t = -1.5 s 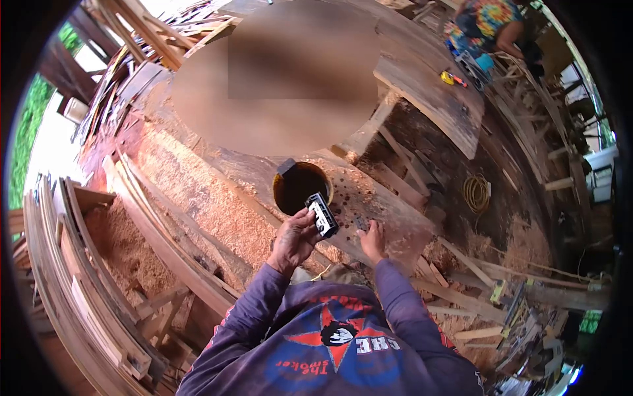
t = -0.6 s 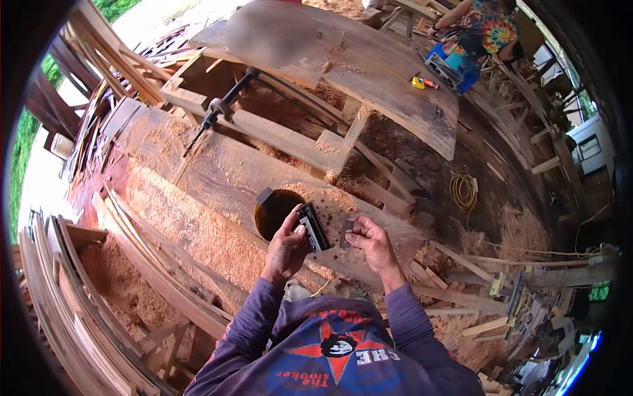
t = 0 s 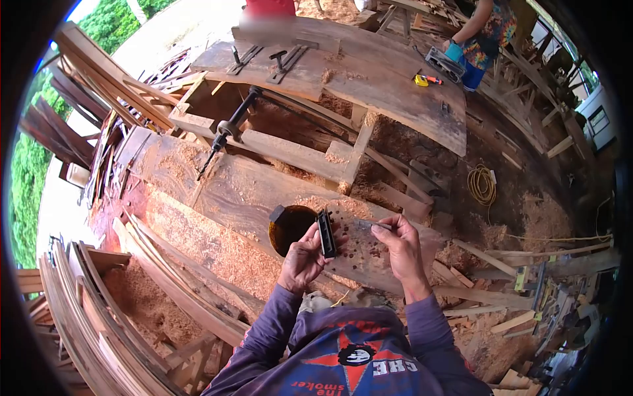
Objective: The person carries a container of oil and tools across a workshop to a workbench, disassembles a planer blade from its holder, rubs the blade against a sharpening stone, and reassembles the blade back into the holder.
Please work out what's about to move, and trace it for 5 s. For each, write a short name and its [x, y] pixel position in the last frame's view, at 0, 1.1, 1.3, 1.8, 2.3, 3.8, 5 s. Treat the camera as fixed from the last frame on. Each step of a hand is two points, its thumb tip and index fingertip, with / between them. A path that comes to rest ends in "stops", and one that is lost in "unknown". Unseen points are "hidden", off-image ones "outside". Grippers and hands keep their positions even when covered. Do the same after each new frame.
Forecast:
black blade holder: [326, 234] [326, 224] [326, 225] [333, 231] [335, 225] [334, 238] [341, 245]
silver planer blade: [381, 226] [345, 223] [343, 220] [348, 225] [351, 222] [346, 242] [354, 247]
left hand: [317, 233]/[326, 217] [318, 229]/[308, 202] [318, 233]/[306, 205] [327, 237]/[309, 207] [325, 225]/[316, 203] [325, 238]/[338, 212] [332, 245]/[336, 227]
right hand: [374, 228]/[378, 223] [350, 231]/[362, 217] [349, 231]/[358, 219] [353, 236]/[360, 223] [365, 228]/[363, 214] [360, 268]/[356, 253] [353, 246]/[360, 246]

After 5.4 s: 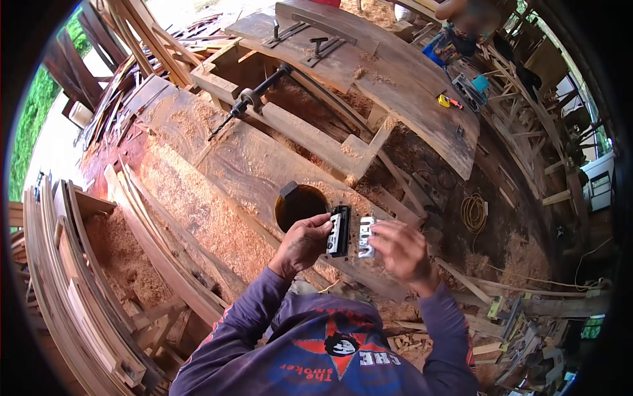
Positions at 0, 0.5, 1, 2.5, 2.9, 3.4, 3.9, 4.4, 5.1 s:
black blade holder: [339, 231] [348, 230] [357, 232] [361, 234] [357, 236] [364, 235] [369, 238] [356, 238] [367, 243]
silver planer blade: [367, 237] [360, 234] [367, 236] [365, 239] [359, 239] [367, 240] [374, 242] [359, 244] [371, 254]
left hand: [329, 222]/[339, 214] [338, 222]/[347, 214] [348, 223]/[356, 213] [352, 225]/[364, 221] [349, 231]/[361, 222] [361, 229]/[371, 222] [364, 228]/[376, 223] [368, 242]/[366, 224] [380, 251]/[373, 223]
right hand: [378, 236]/[381, 233] [368, 245]/[364, 237] [375, 252]/[369, 241] [365, 261]/[357, 263] [357, 265]/[367, 255] [370, 263]/[372, 259] [377, 254]/[367, 268] [363, 254]/[352, 260] [368, 255]/[361, 265]

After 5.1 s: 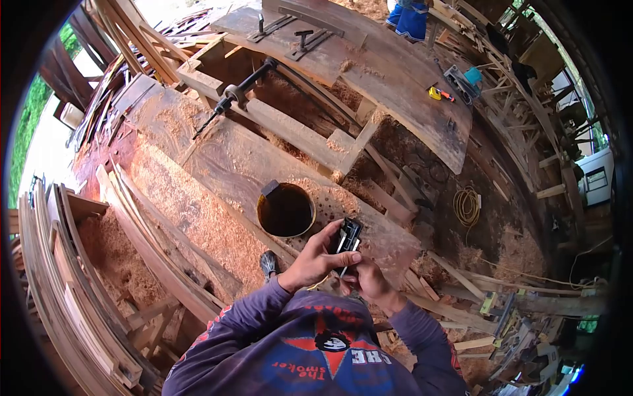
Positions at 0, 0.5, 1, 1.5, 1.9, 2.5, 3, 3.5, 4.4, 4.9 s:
black blade holder: [347, 245] [348, 247] [353, 238] [346, 238] [346, 247] [350, 266] [354, 261] [342, 258] [338, 260] [331, 263]
silver planer blade: [351, 256] [354, 258] [362, 236] [354, 234] [358, 250] [361, 276] [366, 272] [353, 269] [345, 273] [341, 274]
left hand: [358, 255]/[352, 224] [347, 242]/[349, 225] [340, 228]/[351, 225] [332, 233]/[336, 229] [330, 245]/[334, 228] [335, 264]/[341, 238] [341, 258]/[351, 231] [326, 253]/[331, 238] [321, 251]/[328, 238] [318, 253]/[323, 240]
right hand: [349, 256]/[341, 267] [346, 262]/[336, 270] [361, 258]/[355, 253] [358, 251]/[347, 245] [359, 265]/[345, 262] [358, 284]/[350, 267] [375, 225]/[353, 218] [360, 231]/[348, 227] [354, 232]/[348, 231] [352, 233]/[344, 232]

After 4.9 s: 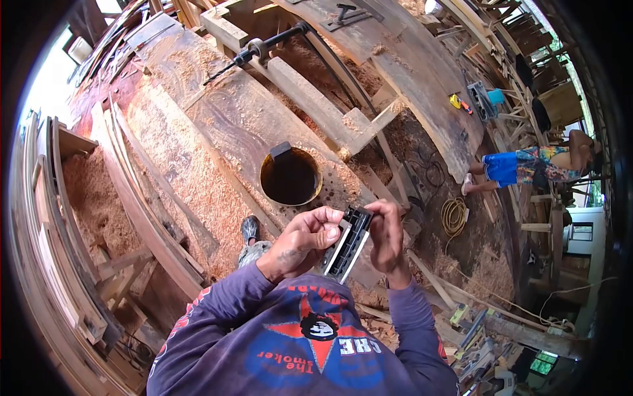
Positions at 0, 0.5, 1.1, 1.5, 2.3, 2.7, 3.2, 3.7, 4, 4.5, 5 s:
silver planer blade: [355, 257] [354, 257] [353, 252] [353, 251] [350, 248] [352, 251] [353, 250] [349, 255] [347, 259] [348, 259] [341, 256]
left hand: [336, 230]/[343, 218] [337, 236]/[343, 222] [354, 224]/[361, 217] [356, 224]/[365, 219] [349, 221]/[358, 216] [352, 220]/[360, 217] [354, 222]/[361, 218] [350, 227]/[359, 225] [350, 231]/[356, 226] [353, 218]/[353, 228] [345, 217]/[344, 223]
right hand: [376, 216]/[365, 213] [373, 227]/[358, 224] [372, 231]/[366, 229] [383, 232]/[371, 231] [381, 221]/[370, 226] [378, 228]/[374, 222] [388, 227]/[385, 221] [376, 235]/[380, 230] [386, 231]/[376, 249] [371, 242]/[383, 233] [369, 227]/[362, 235]

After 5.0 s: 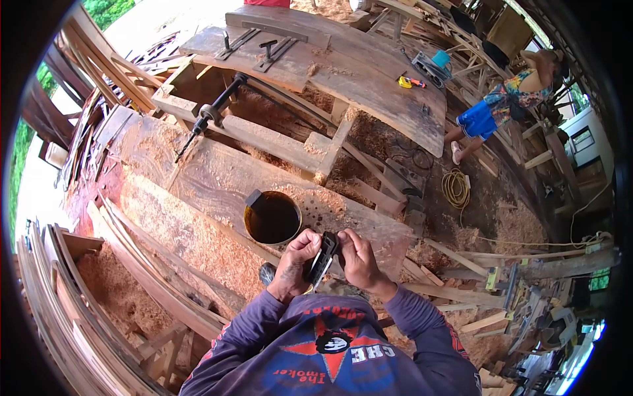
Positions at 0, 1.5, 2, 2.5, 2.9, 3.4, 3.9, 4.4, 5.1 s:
black blade holder: [322, 258] [317, 269] [319, 266] [330, 272] [328, 265] [315, 255] [265, 223] [269, 219] [312, 218]
left hand: [315, 236]/[317, 241] [310, 228]/[323, 252] [310, 227]/[321, 238] [315, 234]/[323, 246] [317, 227]/[326, 238] [300, 227]/[309, 227] [192, 264]/[197, 265] [188, 254]/[191, 253] [301, 223]/[303, 227]
right hand: [339, 237]/[338, 246] [330, 249]/[337, 249] [333, 246]/[333, 247] [340, 248]/[327, 251] [339, 238]/[329, 246] [322, 246]/[305, 245] [268, 229]/[274, 216] [268, 218]/[271, 211] [309, 213]/[311, 213]

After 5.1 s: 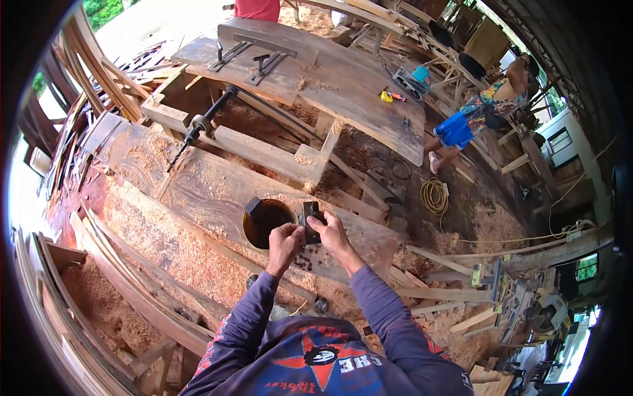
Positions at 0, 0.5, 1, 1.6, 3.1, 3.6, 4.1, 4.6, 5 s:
black blade holder: [312, 222] [321, 230] [344, 228] [368, 256] [352, 269] [334, 256] [335, 258] [327, 250] [335, 261]
dark rectangular sharpening stone: [253, 207] [253, 207] [263, 213] [294, 213] [317, 260] stops
left hand: [301, 227]/[302, 231] [290, 213]/[290, 216] [266, 214]/[258, 203] [269, 208]/[263, 197] [344, 278]/[344, 278] [312, 263]/[296, 256] stops
right hand: [309, 217]/[309, 217] [320, 225]/[323, 219] [350, 220]/[335, 217] [371, 246]/[364, 250] [348, 271]/[352, 259] [330, 260]/[340, 245] [330, 262]/[340, 248] [325, 258]/[335, 243] [330, 263]/[338, 248]

